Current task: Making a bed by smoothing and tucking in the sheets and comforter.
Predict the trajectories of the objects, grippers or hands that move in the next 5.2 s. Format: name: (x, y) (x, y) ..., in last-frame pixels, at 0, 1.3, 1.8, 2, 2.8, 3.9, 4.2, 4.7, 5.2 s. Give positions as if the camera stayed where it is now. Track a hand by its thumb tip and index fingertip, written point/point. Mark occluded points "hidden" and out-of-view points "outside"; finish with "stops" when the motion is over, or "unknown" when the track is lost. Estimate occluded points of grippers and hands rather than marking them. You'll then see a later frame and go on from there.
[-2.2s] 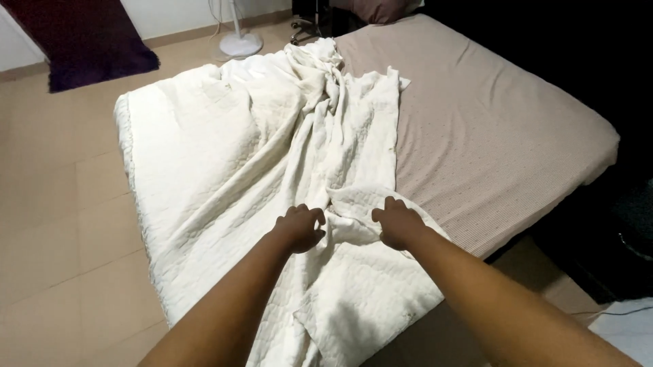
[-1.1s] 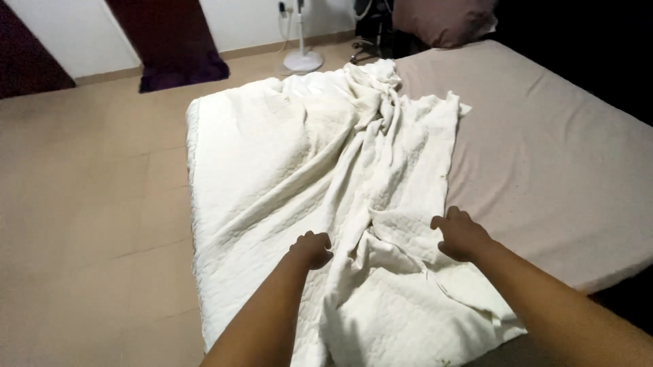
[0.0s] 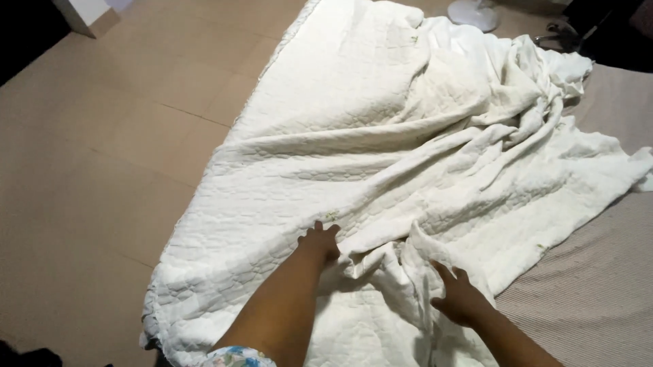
white quilted bedspread: (383, 173) (384, 192) (398, 190) (377, 188) (363, 191) (383, 188) (394, 200) (411, 203) (412, 193)
left hand: (336, 253)/(337, 228) (470, 290)/(453, 262) (491, 248)/(475, 243) (482, 205)/(476, 198) (478, 239)/(478, 230) (501, 314)/(477, 279) (610, 339)/(589, 282) outside outside
right hand: (434, 304)/(436, 261) (512, 319)/(517, 289) (514, 297)/(514, 285) (537, 272)/(527, 262) (481, 307)/(495, 278) (516, 276)/(506, 281) (626, 258)/(602, 251) outside outside

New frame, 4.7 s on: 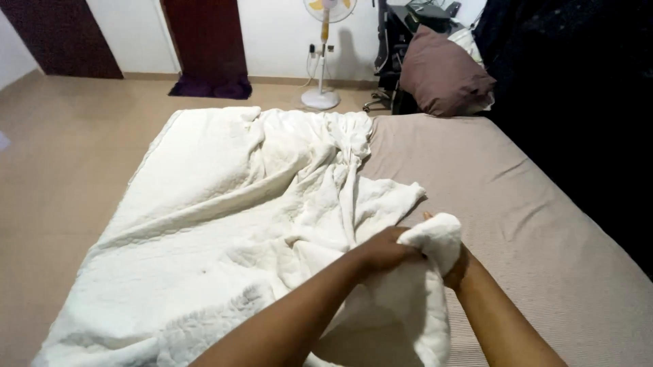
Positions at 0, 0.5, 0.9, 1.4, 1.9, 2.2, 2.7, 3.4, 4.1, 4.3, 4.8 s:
white quilted bedspread: (250, 229) (248, 224) (276, 224) (320, 218) (319, 224) (309, 229) (340, 228) (386, 227) (392, 218) stops
left hand: (420, 253)/(426, 248) (378, 250)/(384, 241) (432, 192)/(431, 199) (527, 212)/(515, 213) (562, 208)/(515, 216) (541, 226)/(536, 233) (594, 227)/(580, 230) (582, 186)/(554, 208) (603, 217)/(578, 221) (579, 165)/(551, 181) (613, 219)/(612, 210)
right hand: (422, 209)/(398, 215) (455, 233)/(436, 220) (460, 234)/(429, 224) (541, 184)/(511, 190) (587, 229)/(562, 226) (576, 216)/(545, 228) (567, 192)/(541, 207) (588, 206)/(569, 210) (574, 198)/(553, 205) (589, 195)/(567, 202) (584, 188)/(564, 199)

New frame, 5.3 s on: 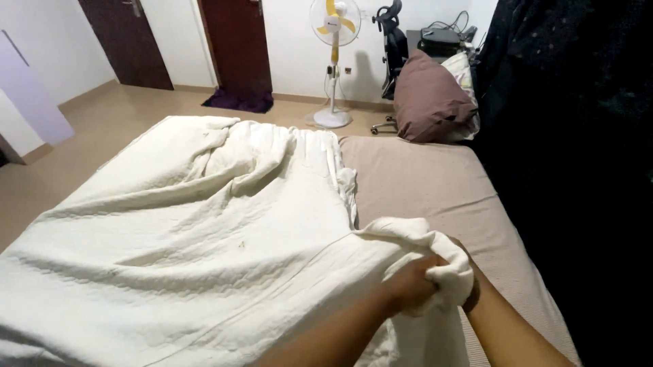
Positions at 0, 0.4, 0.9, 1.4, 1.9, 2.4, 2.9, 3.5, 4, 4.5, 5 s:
white quilted bedspread: (225, 245) (220, 242) (245, 233) (237, 238) (222, 230) (226, 227) (226, 232) (222, 237) (214, 237) (248, 236) (239, 230)
left hand: (439, 289)/(452, 276) (381, 259)/(385, 255) (400, 212)/(408, 192) (423, 244)/(439, 224) (413, 278)/(439, 263) (359, 240)/(356, 239) (349, 251)/(343, 233) (358, 231)/(356, 222) (319, 281)/(292, 249) (229, 297)/(230, 298) (350, 277)/(353, 278)
right hand: (441, 227)/(430, 231) (441, 227)/(434, 227) (467, 190)/(457, 186) (439, 229)/(430, 236) (379, 259)/(374, 263) (366, 233)/(359, 230) (373, 218)/(367, 214) (384, 227)/(367, 224) (405, 215)/(405, 207) (462, 181)/(475, 184) (432, 143)/(442, 132)

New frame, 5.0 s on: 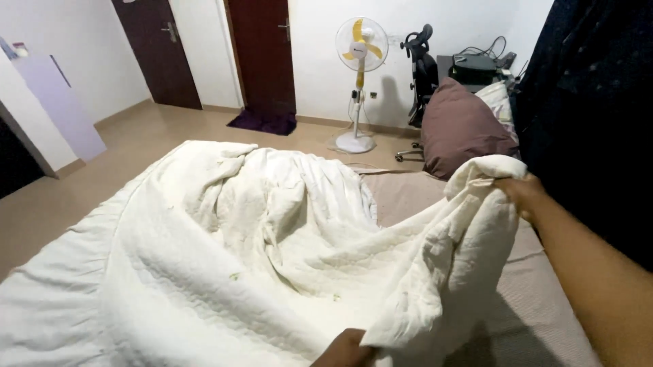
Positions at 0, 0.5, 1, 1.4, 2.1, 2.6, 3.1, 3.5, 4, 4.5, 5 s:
white quilted bedspread: (255, 265) (250, 260) (261, 258) (269, 247) (318, 246) (334, 251) (334, 251) (334, 251) (334, 251) (334, 251) (325, 243)
left hand: (378, 344)/(382, 344) (454, 331)/(454, 324) (351, 295)/(343, 250) (299, 268)/(300, 263) (456, 228)/(451, 215) (295, 316)/(294, 313) (256, 327)/(257, 324) (167, 318)/(175, 317) (158, 303)/(166, 297) (134, 317)/(145, 310) (122, 301)/(134, 296)
right hand: (481, 186)/(491, 173) (427, 299)/(432, 297) (446, 274)/(428, 258) (487, 277)/(470, 271) (566, 163)/(578, 150) (497, 310)/(493, 305) (411, 292)/(409, 286) (323, 328)/(321, 319) (306, 341)/(307, 325) outside (283, 331)/(289, 322)

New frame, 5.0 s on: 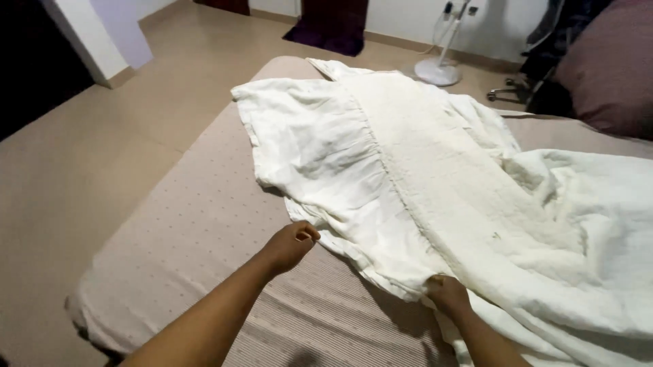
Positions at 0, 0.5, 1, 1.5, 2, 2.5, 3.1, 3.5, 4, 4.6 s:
white quilted bedspread: (454, 204) (420, 218) (366, 230) (391, 221) (372, 213) (346, 204) (369, 214) (391, 203) (383, 218) (291, 200)
left hand: (310, 243)/(316, 239) (236, 238)/(245, 236) outside/(296, 299) (292, 271)/(307, 257) (261, 301)/(290, 265) (225, 236)/(239, 234) (223, 254)/(240, 223) (247, 241)/(263, 234) (224, 215)/(235, 211) (143, 240)/(164, 227)
right hand: (428, 293)/(429, 284) (386, 296)/(381, 285) (322, 307)/(309, 306) (304, 329)/(343, 280) (294, 286)/(288, 275) (290, 312)/(304, 296) (245, 245)/(251, 237) (287, 247)/(286, 237) (274, 258)/(284, 254) (129, 240)/(151, 237)

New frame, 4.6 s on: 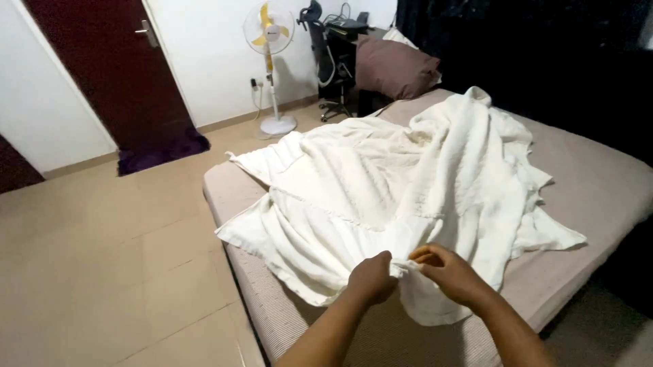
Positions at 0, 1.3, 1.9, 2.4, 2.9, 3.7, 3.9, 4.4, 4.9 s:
white quilted bedspread: (393, 199) (385, 194) (344, 207) (341, 210) (329, 214) (299, 201) (296, 188) (334, 170) (318, 162)
left hand: (396, 279)/(388, 265) (413, 275)/(411, 260) (358, 284)/(360, 280) (340, 283)/(344, 278) (352, 319)/(349, 299) (286, 242)/(288, 242) (291, 252)/(300, 246) (337, 208)/(342, 197) (315, 206)/(317, 202)
right hand: (418, 265)/(413, 259) (427, 267)/(424, 248) (395, 296)/(394, 280) (402, 311)/(413, 304) (386, 296)/(387, 294) (387, 270)/(392, 269) (352, 254)/(360, 249) (353, 206)/(352, 206) (361, 175)/(363, 179)

